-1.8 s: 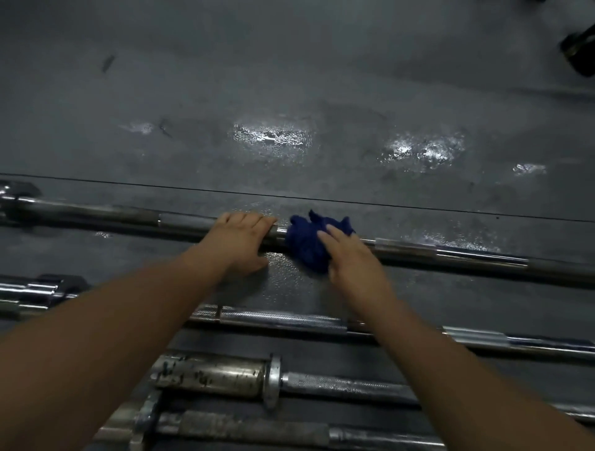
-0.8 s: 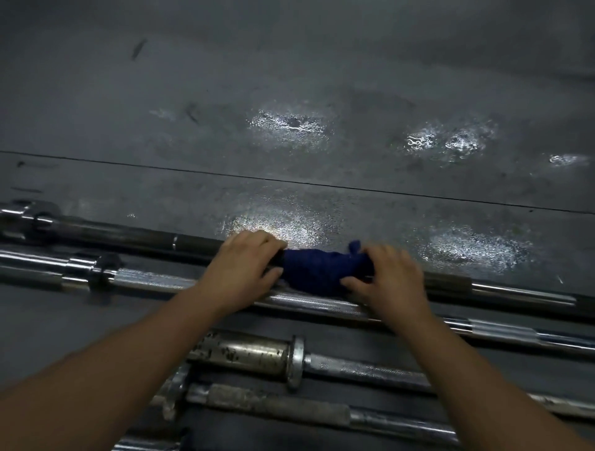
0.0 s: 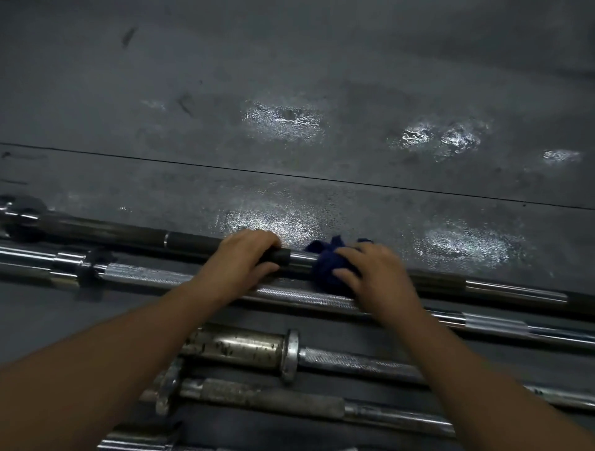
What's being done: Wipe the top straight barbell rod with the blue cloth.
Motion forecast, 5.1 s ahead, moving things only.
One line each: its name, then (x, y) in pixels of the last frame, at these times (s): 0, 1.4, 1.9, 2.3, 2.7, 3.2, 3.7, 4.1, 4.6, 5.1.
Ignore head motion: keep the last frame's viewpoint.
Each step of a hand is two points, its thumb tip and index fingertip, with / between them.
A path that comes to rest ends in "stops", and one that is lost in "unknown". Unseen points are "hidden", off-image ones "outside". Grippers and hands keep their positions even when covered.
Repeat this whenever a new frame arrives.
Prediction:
blue cloth: (333, 262) (377, 236) (331, 258) (305, 260) (318, 256) (353, 254) (378, 251) (325, 222) (372, 234) (393, 244)
long straight barbell with dark knurling: (432, 284) (430, 246) (435, 284) (433, 284) (433, 285) (435, 284) (432, 263) (428, 238) (431, 244) (434, 261)
left hand: (277, 265)/(278, 249) (284, 241)/(286, 209) (277, 279)/(279, 252) (272, 271)/(280, 253) (281, 271)/(281, 247) (286, 278)/(281, 249) (289, 266)/(276, 219) (292, 227)/(283, 195) (290, 239)/(280, 202) (280, 257)/(274, 228)
right hand: (337, 272)/(342, 256) (394, 256)/(386, 228) (357, 268)/(352, 252) (341, 265)/(320, 244) (327, 270)/(331, 249) (339, 273)/(343, 256) (392, 233)/(387, 239) (335, 234)/(330, 209) (393, 253)/(382, 226) (419, 258)/(416, 246)

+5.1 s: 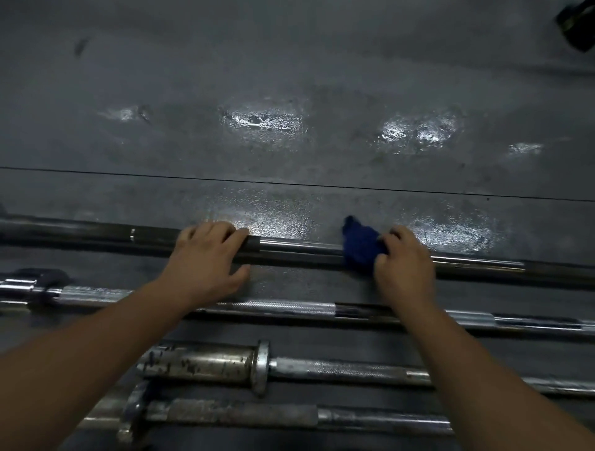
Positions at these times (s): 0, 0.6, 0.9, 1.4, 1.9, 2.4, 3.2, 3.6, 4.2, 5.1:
blue cloth: (362, 245) (316, 268) (326, 275) (340, 268) (349, 241) (354, 242) (290, 259) (309, 274) (394, 276) (344, 245)
long straight barbell with dark knurling: (400, 260) (401, 282) (400, 281) (400, 261) (395, 234) (398, 240) (400, 281) (400, 279) (396, 254) (394, 237)
left hand: (247, 267)/(241, 237) (249, 275)/(246, 250) (247, 275)/(247, 250) (261, 275)/(247, 234) (256, 241)/(247, 198) (248, 249)/(249, 208) (251, 293)/(249, 250) (256, 277)/(253, 249) (268, 258)/(262, 220) (273, 247)/(263, 202)
right hand: (387, 258)/(385, 245) (322, 276)/(327, 266) (349, 268)/(351, 264) (369, 265)/(362, 245) (383, 238)/(376, 221) (378, 231)/(379, 225) (295, 264)/(299, 265) (331, 260)/(332, 268) (348, 241)/(349, 243) (380, 230)/(372, 225)

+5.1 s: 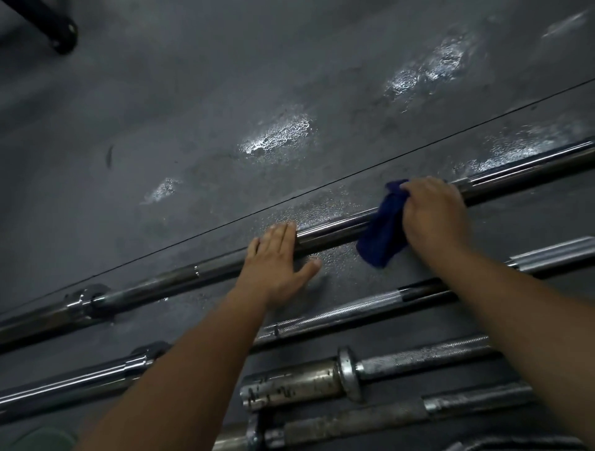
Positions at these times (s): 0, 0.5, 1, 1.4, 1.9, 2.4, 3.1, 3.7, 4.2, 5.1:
blue cloth: (385, 228) (394, 228) (431, 249) (387, 269) (396, 250) outside outside (260, 286) (283, 271) (185, 270)
long straight barbell with dark knurling: (435, 198) (442, 202) (457, 230) (463, 239) (458, 242) (458, 242) (458, 242) (458, 242) (449, 226) (438, 198)
left hand: (316, 259)/(291, 221) (311, 265)/(293, 232) (315, 308)/(298, 267) (314, 317)/(296, 273) (300, 340)/(270, 283) outside outside (141, 372)/(141, 329) (168, 303)/(170, 275) (178, 291)/(171, 268)
right hand: (415, 199)/(406, 197) (419, 210)/(411, 203) (368, 243)/(374, 249) (415, 250)/(408, 246) (420, 242)/(408, 236) outside outside (260, 277)/(263, 264) (234, 283)/(238, 276) (196, 279)/(196, 274)

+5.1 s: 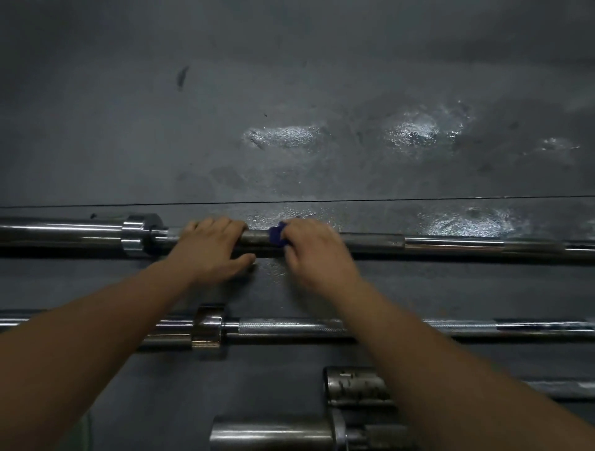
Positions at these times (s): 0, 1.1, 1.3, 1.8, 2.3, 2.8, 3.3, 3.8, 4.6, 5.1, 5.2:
blue cloth: (279, 235) (330, 251) (260, 256) (316, 249) (277, 233) (301, 235) (370, 252) (330, 262) (235, 258) (190, 243) (210, 240)
long straight barbell with dark knurling: (535, 248) (545, 276) (541, 275) (542, 274) (535, 253) (536, 255) (539, 269) (522, 289) (480, 278) (430, 265) (427, 267)
left hand: (255, 255)/(246, 226) (245, 263)/(249, 253) (243, 263)/(247, 253) (249, 248)/(244, 238) (253, 243)/(250, 219) (253, 249)/(249, 225) (239, 267)/(244, 242) (190, 274)/(188, 262) (190, 246)/(194, 229) (139, 265)/(147, 226) (145, 278)/(149, 228)
right hand: (291, 248)/(288, 243) (337, 259)/(331, 260) (272, 271)/(267, 261) (325, 242)/(324, 247) (280, 254)/(271, 230) (313, 262)/(307, 242) (373, 261)/(373, 245) (327, 291)/(327, 275) (245, 279)/(238, 256) (212, 270)/(199, 247) (222, 270)/(213, 248)

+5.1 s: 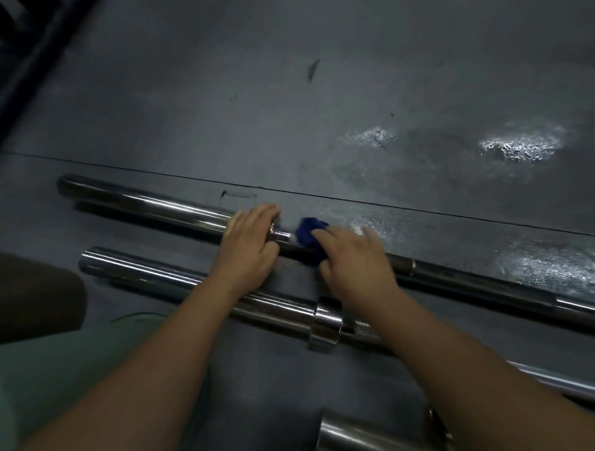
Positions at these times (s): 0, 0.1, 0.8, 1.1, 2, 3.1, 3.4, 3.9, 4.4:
blue cloth: (312, 233) (331, 234) (399, 265) (401, 243) (484, 276) (498, 296) (506, 304) (539, 323) outside
long straight barbell with dark knurling: (581, 312) (574, 313) outside outside outside outside outside outside outside
left hand: (269, 245)/(275, 210) (269, 258)/(276, 212) (273, 271)/(266, 223) (281, 226)/(279, 196) (313, 242)/(308, 216) (429, 311)/(418, 275) (436, 322)/(418, 281) (468, 339)/(450, 284) outside
right hand: (330, 264)/(319, 238) (339, 266)/(331, 242) (410, 297)/(406, 268) (415, 254)/(413, 233) (508, 275)/(494, 248) (460, 295)/(448, 284) (521, 303)/(502, 299) (585, 296)/(571, 291) outside

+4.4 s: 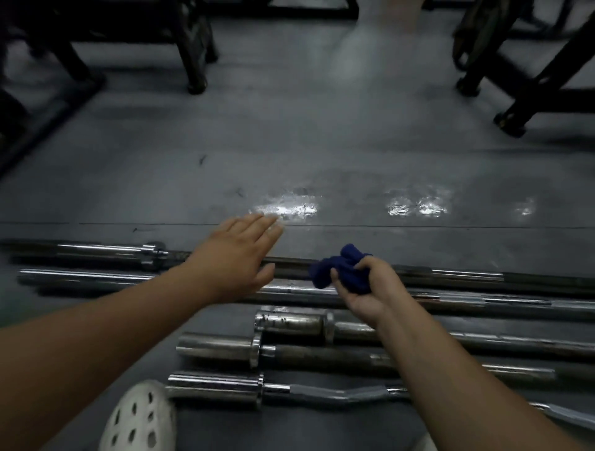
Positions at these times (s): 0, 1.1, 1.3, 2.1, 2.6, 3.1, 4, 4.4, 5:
blue cloth: (344, 270) (428, 289) (394, 271) (446, 273) (457, 272) (475, 273) outside outside (508, 266)
long straight barbell with dark knurling: (435, 275) (435, 275) (435, 275) (431, 260) (432, 262) (425, 268) (446, 279) (446, 279) (411, 270)
left hand: (275, 263)/(278, 224) (338, 307)/(344, 264) (334, 295)/(336, 258) (405, 282)/(399, 265) (418, 278)/(410, 261) (418, 279)/(407, 259) outside (570, 318)/(540, 277) (494, 284)/(471, 262)
right hand: (350, 266)/(349, 259) (430, 294)/(430, 265) (392, 275)/(394, 251) (454, 283)/(449, 272) (468, 286)/(461, 268) (490, 286)/(481, 263) outside outside (494, 274)/(486, 269)

